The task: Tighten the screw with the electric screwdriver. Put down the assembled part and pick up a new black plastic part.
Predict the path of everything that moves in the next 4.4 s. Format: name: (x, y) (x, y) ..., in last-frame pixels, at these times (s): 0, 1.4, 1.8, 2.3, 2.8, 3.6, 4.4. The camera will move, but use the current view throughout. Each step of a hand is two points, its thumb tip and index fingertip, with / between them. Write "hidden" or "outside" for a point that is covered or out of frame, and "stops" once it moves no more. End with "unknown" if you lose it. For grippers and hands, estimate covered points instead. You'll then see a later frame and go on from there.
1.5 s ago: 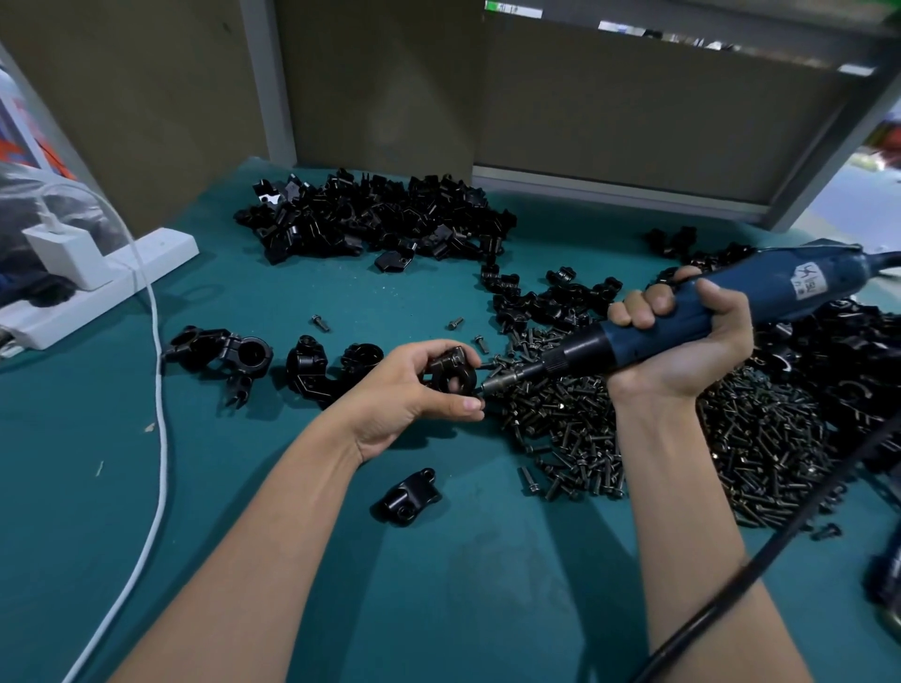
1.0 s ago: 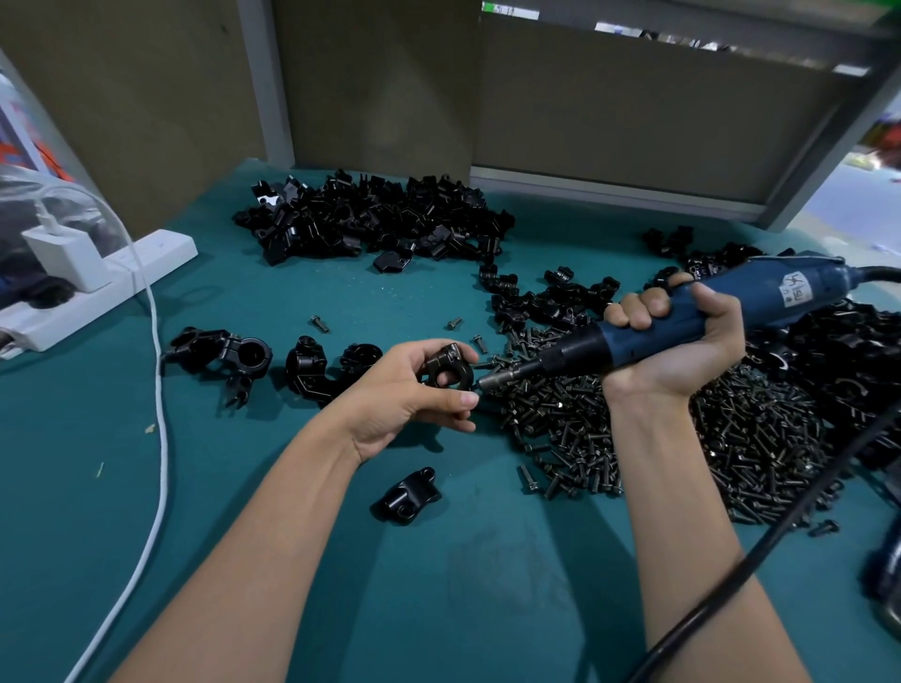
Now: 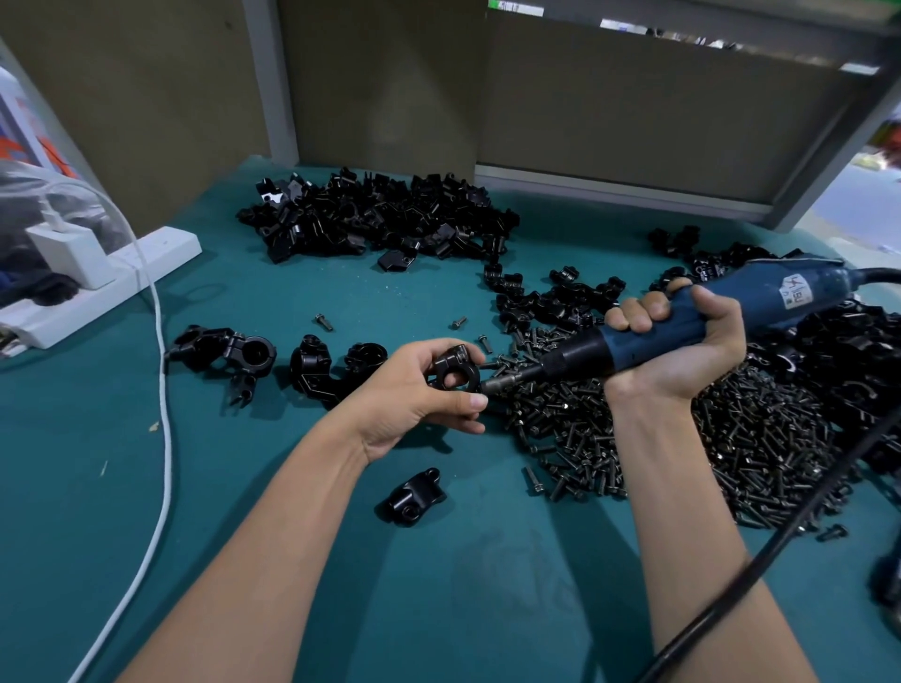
blue electric screwdriver: (697, 317) (623, 522) (627, 595) (662, 603) stops
assembled black plastic clamp: (453, 372) (410, 360) (401, 362) (390, 365) (378, 367) stops
black plastic clamp cap: (412, 497) (412, 497) (412, 497) (413, 500) (497, 440) (566, 295) (527, 324)
black plastic clamp body: (396, 260) (396, 260) (396, 260) (396, 260) (407, 252) (503, 301) (494, 340)
left hand: (485, 412)/(489, 369) (446, 345)/(408, 352) (416, 341)/(413, 329) (420, 332)/(425, 320) (420, 259)/(383, 247) (507, 312)/(502, 308) (489, 349)/(490, 339)
right hand: (681, 292)/(671, 292) (598, 604)/(575, 493) (590, 635)/(583, 518) (411, 523)/(389, 477) (471, 464)/(468, 414) (572, 269)/(573, 258) (511, 322)/(514, 317)

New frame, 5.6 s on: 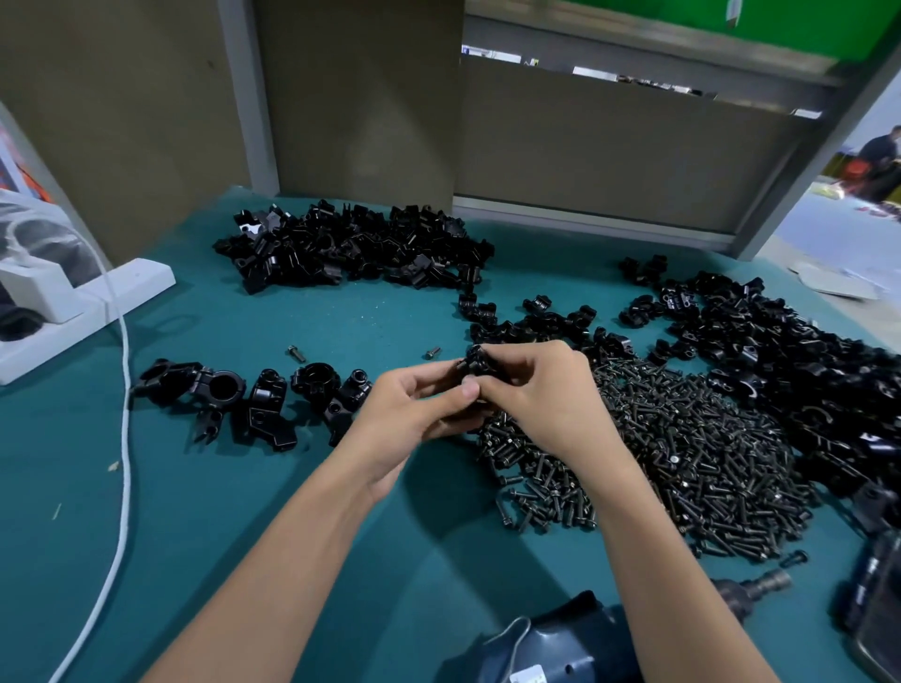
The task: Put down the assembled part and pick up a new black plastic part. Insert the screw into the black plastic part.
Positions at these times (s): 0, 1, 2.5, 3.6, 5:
black plastic clamp cap: (486, 369) (473, 376) (462, 378) (459, 379) (466, 372)
black plastic clamp body: (469, 387) (448, 398) (443, 402) (440, 400) (450, 398)
dark metal screw: hidden hidden hidden (611, 394) (474, 354)
left hand: (478, 388)/(486, 370) (466, 380)/(470, 371) (453, 371)/(463, 373) (449, 370)/(463, 374) (460, 369)/(464, 367)
right hand: (469, 378)/(464, 357) (450, 411)/(473, 371) (598, 381)/(624, 378) (635, 402)/(601, 386) (475, 355)/(481, 349)

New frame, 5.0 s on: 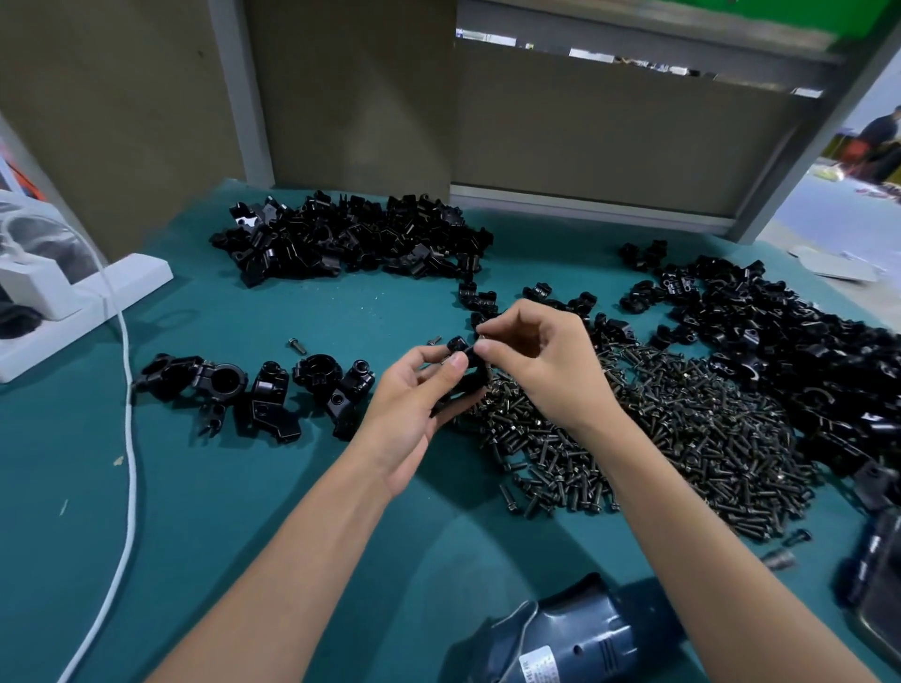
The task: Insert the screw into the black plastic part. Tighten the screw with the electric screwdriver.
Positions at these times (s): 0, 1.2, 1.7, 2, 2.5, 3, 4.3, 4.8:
blue electric screwdriver: (617, 629) (617, 629) (617, 629) (617, 629) (617, 629) (617, 629) (600, 638) (649, 474)
black plastic clamp cap: (469, 360) (466, 365) (465, 364) (468, 368) (464, 362) (466, 362) (444, 357) (445, 364)
black plastic clamp body: (453, 386) (448, 388) (448, 388) (448, 391) (445, 388) (448, 384) (434, 376) (431, 380)
dark metal screw: (476, 342) (453, 345) (453, 345) (456, 348) (451, 346) (453, 344) (437, 342) (434, 349)
dark metal screw: hidden hidden hidden hidden (643, 400) (510, 354) (466, 360) (469, 374)
left hand: (463, 357)/(466, 355) (455, 358)/(465, 360) (455, 358)/(467, 359) (457, 359)/(469, 362) (452, 358)/(465, 359) (451, 353)/(470, 356) (459, 359)/(455, 347) (475, 380)/(456, 344)
right hand: (477, 343)/(483, 337) (651, 394)/(638, 383) (651, 409)/(640, 390) (637, 389)/(633, 391) (657, 410)/(638, 400) (511, 366)/(505, 333) (589, 591)/(560, 544) unknown

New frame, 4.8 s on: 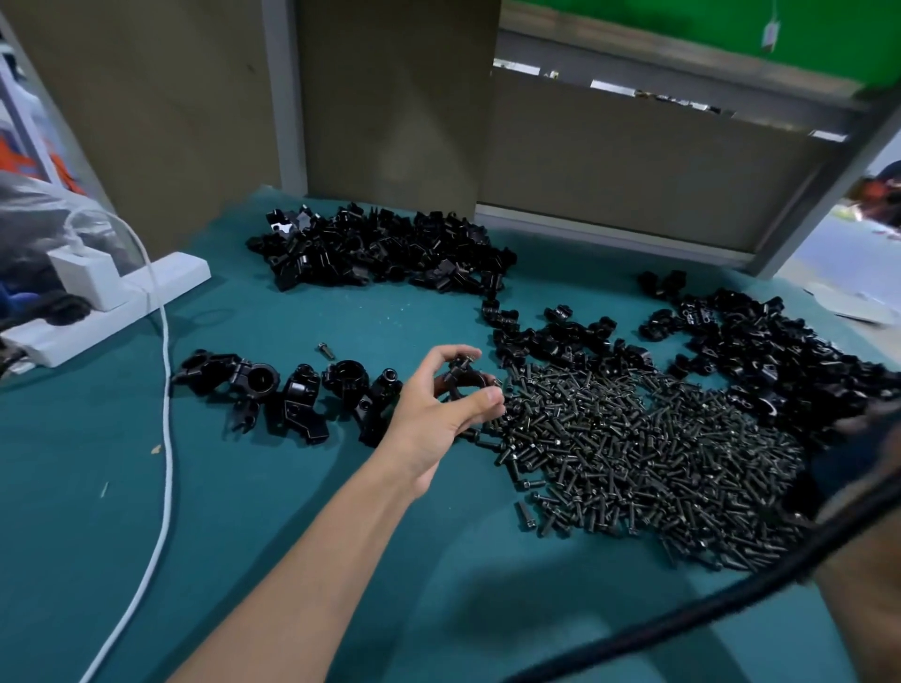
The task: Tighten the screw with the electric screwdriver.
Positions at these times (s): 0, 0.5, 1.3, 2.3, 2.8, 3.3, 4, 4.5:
blue electric screwdriver: (675, 497) (721, 363) (671, 376) (665, 379) (663, 380) (661, 381) (663, 379) (696, 370)
black plastic clamp cap: (472, 377) (483, 399) (449, 410) (451, 417) (452, 420) (453, 420) (455, 419) (450, 411)
black plastic clamp body: (458, 391) (466, 409) (428, 412) (430, 417) (431, 418) (431, 419) (433, 418) (429, 411)
dark metal screw: (462, 362) (484, 386) (449, 395) (449, 403) (450, 405) (449, 406) (448, 404) (445, 395)
dark metal screw: (494, 389) (501, 419) (470, 431) stops
left hand: (500, 395)/(484, 358) (506, 436)/(504, 395) (457, 446)/(462, 406) (457, 452)/(464, 415) (461, 457)/(467, 420) (463, 457)/(467, 418) (463, 456)/(468, 423) (463, 449)/(468, 417)

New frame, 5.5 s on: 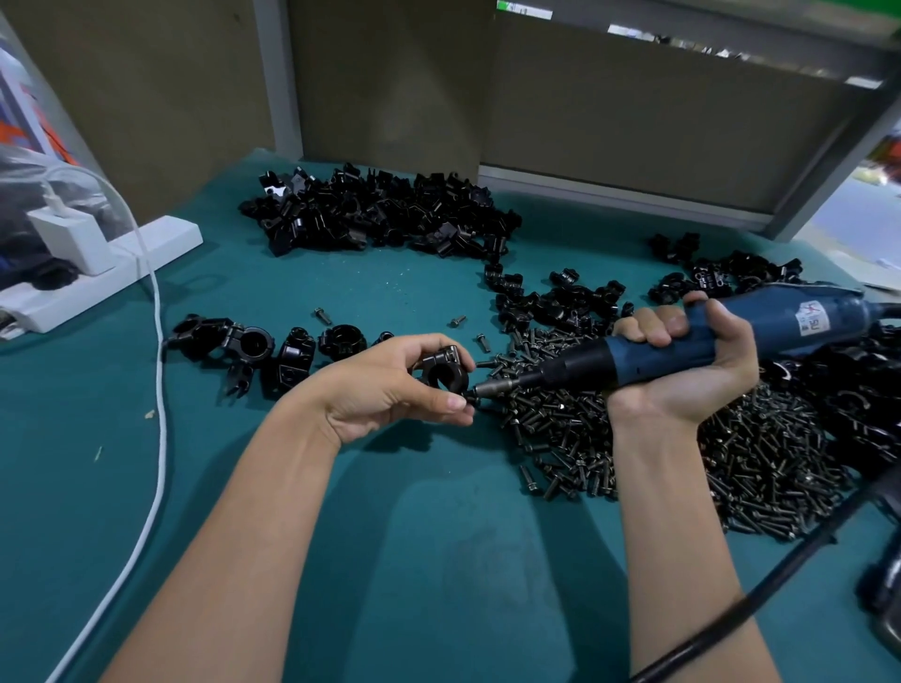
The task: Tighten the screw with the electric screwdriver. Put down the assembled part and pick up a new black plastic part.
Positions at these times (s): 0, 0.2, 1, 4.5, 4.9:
left hand: (459, 414)/(474, 375) (460, 414)/(476, 372) (462, 414)/(477, 371) (504, 247)/(494, 252) unknown
right hand: (698, 308)/(688, 302) (694, 310)/(685, 305) (688, 320)/(679, 323) unknown

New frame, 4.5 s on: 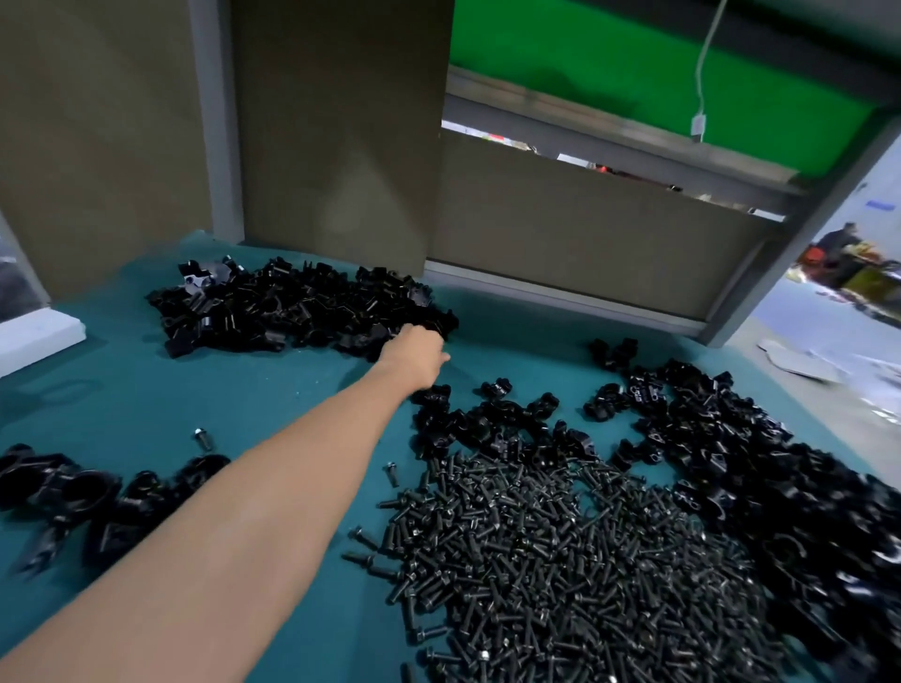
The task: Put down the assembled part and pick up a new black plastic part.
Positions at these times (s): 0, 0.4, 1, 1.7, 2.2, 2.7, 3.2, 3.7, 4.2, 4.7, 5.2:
black plastic clamp body: hidden hidden (371, 471) (390, 483) (394, 483) (391, 487) (392, 484) (395, 484) (397, 496) (380, 513) (375, 515)
black plastic clamp cap: hidden hidden hidden hidden hidden hidden hidden (576, 440) (499, 435) (407, 496) (404, 500)

